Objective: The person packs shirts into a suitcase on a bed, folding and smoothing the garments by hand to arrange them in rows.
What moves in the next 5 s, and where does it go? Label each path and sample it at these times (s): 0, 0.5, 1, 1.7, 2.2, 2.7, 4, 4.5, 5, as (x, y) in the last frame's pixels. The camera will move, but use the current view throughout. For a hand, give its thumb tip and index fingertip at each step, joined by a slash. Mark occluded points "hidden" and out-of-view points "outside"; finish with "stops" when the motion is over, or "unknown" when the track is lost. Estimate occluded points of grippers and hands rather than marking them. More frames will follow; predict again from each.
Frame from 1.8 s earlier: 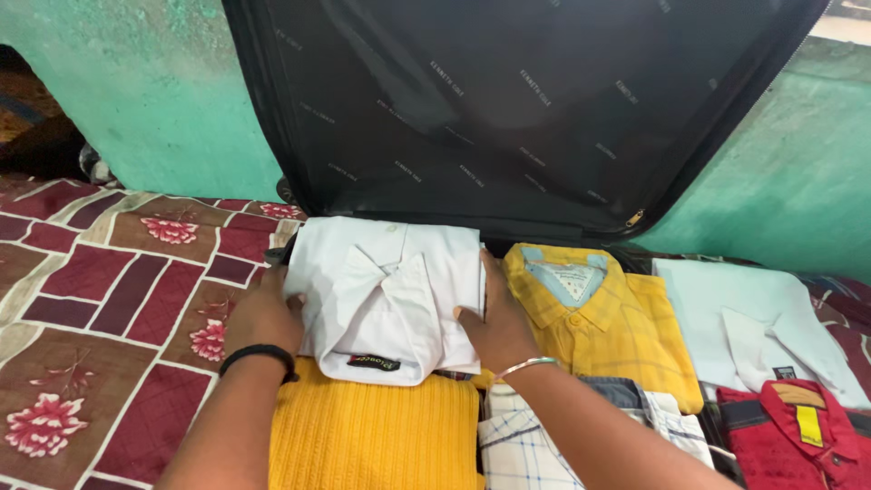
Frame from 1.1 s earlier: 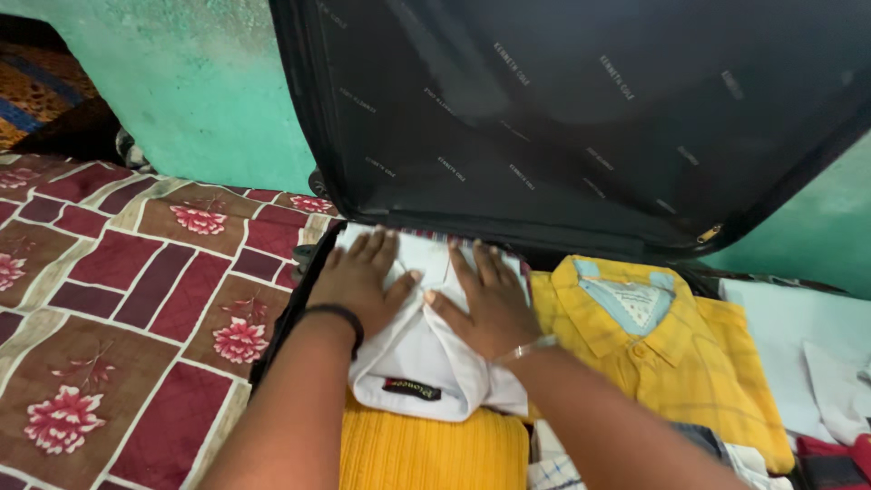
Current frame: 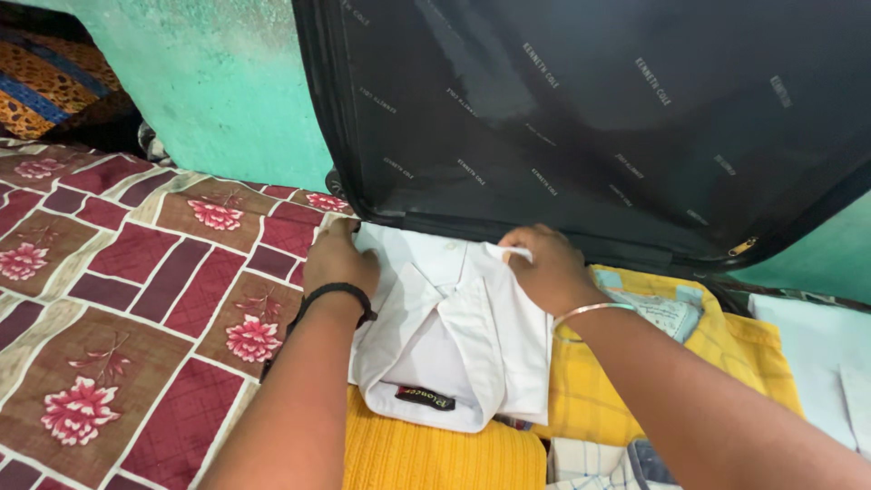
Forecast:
white collared shirt: (442, 324) (435, 322) (428, 328) (431, 315) (420, 313) stops
left hand: (367, 251)/(351, 224) (431, 264)/(401, 230) (437, 278)/(404, 238) (412, 298)/(387, 261) (416, 375)/(362, 328) (419, 423)/(380, 350) outside outside outside
right hand: (508, 257)/(504, 248) (452, 291)/(449, 249) (441, 297)/(449, 261) (449, 369)/(461, 290) (443, 436)/(471, 363) (436, 475)/(460, 400) outside outside outside

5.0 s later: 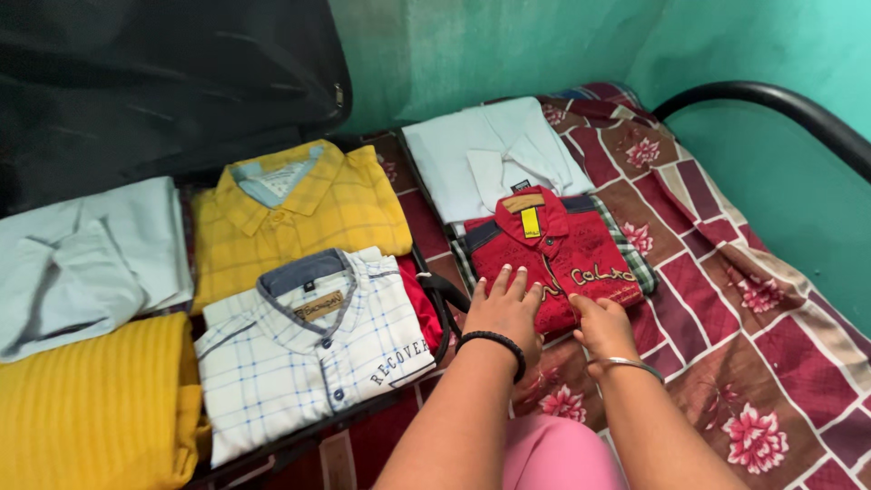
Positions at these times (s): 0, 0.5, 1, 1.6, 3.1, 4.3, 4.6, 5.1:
red shirt with yellow lettering: (550, 263) (541, 257) (555, 199) (254, 291) (273, 301) (289, 304) (284, 308) (283, 313)
left hand: (537, 341)/(537, 282) (538, 341)/(531, 282) (455, 227)/(446, 218) outside/(66, 249) (31, 336)/(174, 330) (70, 326)/(13, 299) (201, 351)/(166, 289) (213, 351)/(167, 298)
right hand: (572, 295)/(581, 298) (561, 279)/(565, 281) (550, 187)/(555, 160) (222, 342)/(224, 289) (223, 337)/(204, 299) (429, 248)/(429, 238) (404, 301)/(412, 295) (413, 296)/(425, 297)

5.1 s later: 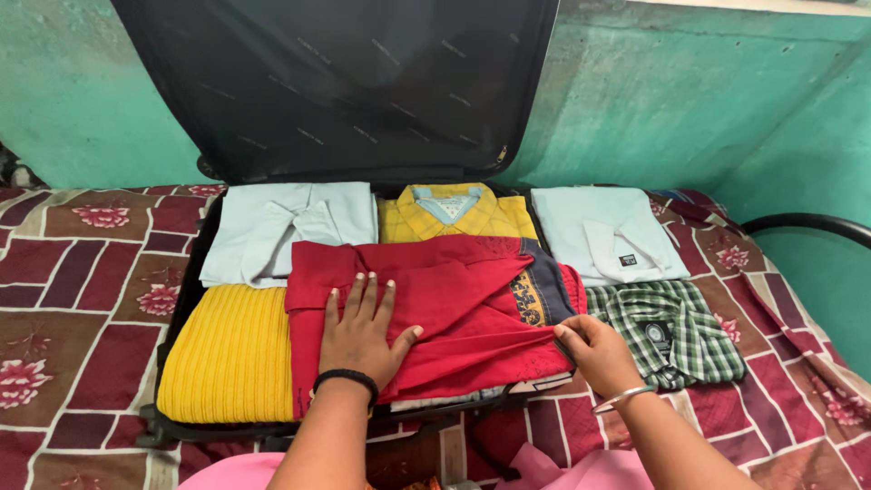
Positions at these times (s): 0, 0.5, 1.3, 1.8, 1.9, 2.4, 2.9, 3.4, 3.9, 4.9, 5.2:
red shirt with yellow lettering: (429, 320) (429, 319) (429, 320) (431, 320) (430, 319) (431, 320) (429, 320) (430, 319) (426, 319) (455, 307) (476, 299)
left hand: (419, 329)/(389, 282) (420, 330)/(391, 284) (423, 344)/(392, 291) (416, 350)/(389, 288) (418, 348)/(388, 291) (419, 341)/(389, 293) (424, 350)/(390, 290) (425, 336)/(391, 285) (301, 295)/(277, 285) (400, 265)/(414, 266) (411, 279)/(417, 272)
right hand: (558, 329)/(560, 333) (547, 342)/(541, 323) (549, 341)/(549, 320) (552, 343)/(558, 334) (553, 341)/(555, 333) (565, 353)/(564, 350) (492, 288)/(507, 252) (503, 296)/(521, 266) (497, 331)/(512, 294) (409, 297)/(407, 288) (516, 292)/(505, 275)

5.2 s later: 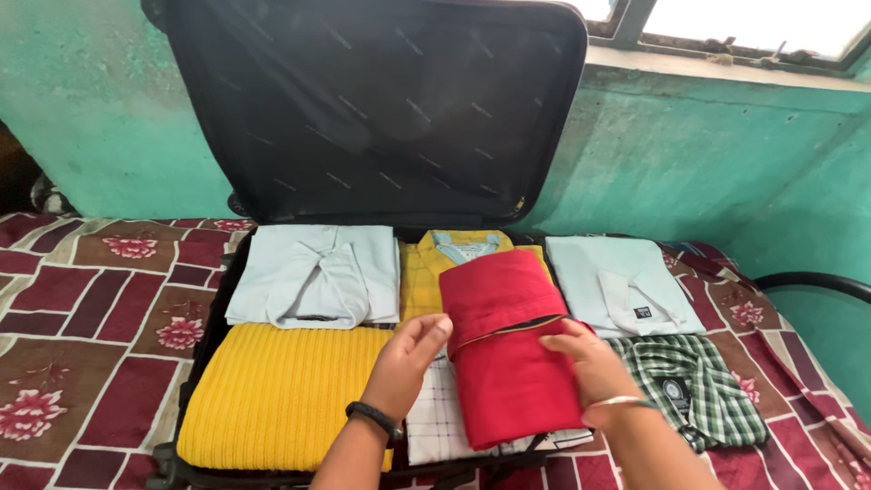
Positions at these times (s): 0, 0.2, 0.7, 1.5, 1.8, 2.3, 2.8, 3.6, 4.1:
red shirt with yellow lettering: (506, 347) (532, 357) (533, 361) (530, 362) (534, 344) (512, 352) (504, 379) (507, 382) (517, 355)
left hand: (444, 325)/(448, 317) (478, 352)/(464, 321) (502, 408)/(494, 358) (507, 398)/(480, 346) (511, 373)/(474, 334) (416, 309)/(456, 324) (433, 371)/(438, 375) (459, 370)/(455, 349) (456, 332)/(452, 317)
right hand: (546, 342)/(534, 324) (585, 344)/(576, 331) (600, 313)/(577, 333) (572, 332)/(570, 346) (570, 304)/(566, 295) (524, 413)/(500, 386) (567, 383)/(573, 361) (569, 382)/(573, 374) (593, 358)/(588, 324)

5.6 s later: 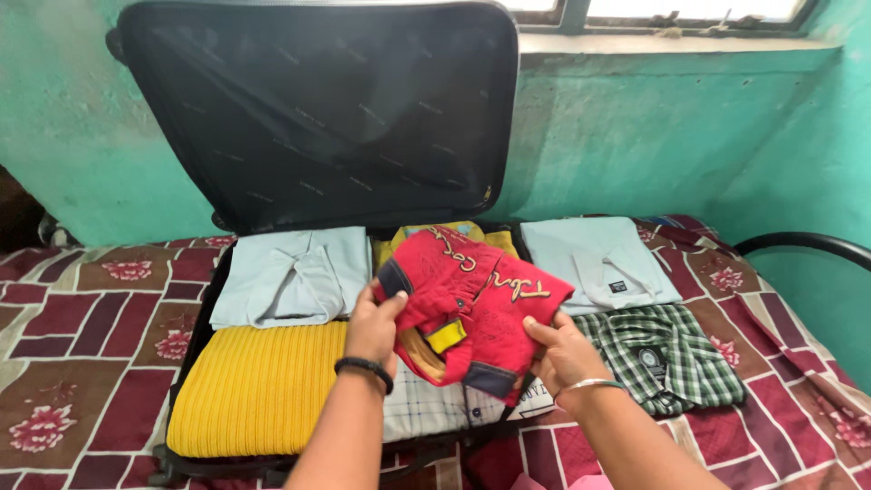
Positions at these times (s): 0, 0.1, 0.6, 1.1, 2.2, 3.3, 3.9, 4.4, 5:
red shirt with yellow lettering: (467, 308) (466, 303) (449, 316) (517, 423) (498, 343) (457, 266) (450, 267) stops
left hand: (403, 293)/(394, 273) (404, 271)/(398, 250) (446, 248)/(456, 211) (466, 245)/(467, 219) (405, 294)/(409, 271) (410, 256)/(392, 231) (399, 258)/(384, 227) (445, 261)/(431, 241) (446, 263)/(433, 243)
right hand: (526, 318)/(520, 304) (525, 330)/(520, 317) (528, 298)/(561, 230) (515, 294)/(510, 280) (574, 278)/(545, 276) (503, 246)/(500, 246) (492, 247)/(508, 217) (452, 266)/(457, 240) (452, 265)/(458, 239)

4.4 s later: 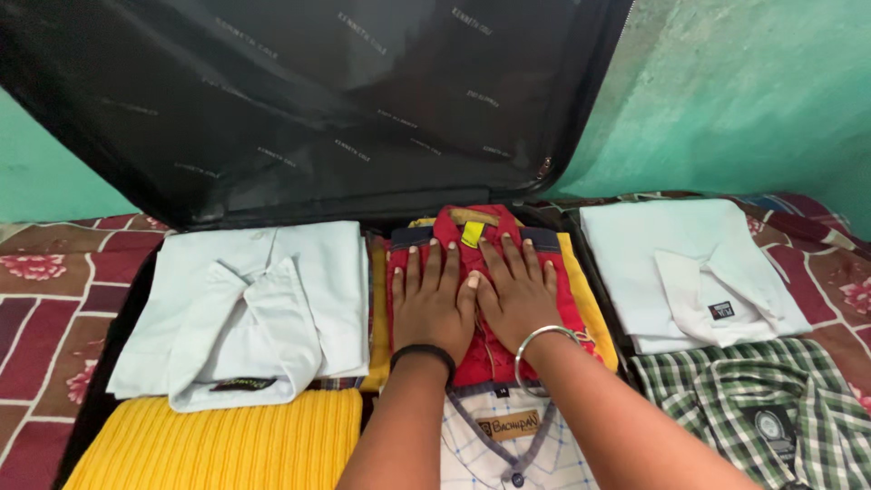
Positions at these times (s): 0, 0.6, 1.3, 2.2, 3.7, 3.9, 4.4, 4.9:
left hand: (474, 283)/(452, 248) (474, 285)/(455, 249) (495, 300)/(452, 251) (496, 302)/(449, 253) (514, 365)/(469, 302) (581, 413)/(553, 325) outside/(813, 425) outside/(770, 440)
right hand: (482, 283)/(488, 243) (482, 283)/(490, 242) (495, 269)/(544, 239) (508, 306)/(545, 262) (559, 361)/(574, 332) (605, 387)/(609, 372) (788, 447)/(781, 424) (774, 465)/(798, 440)

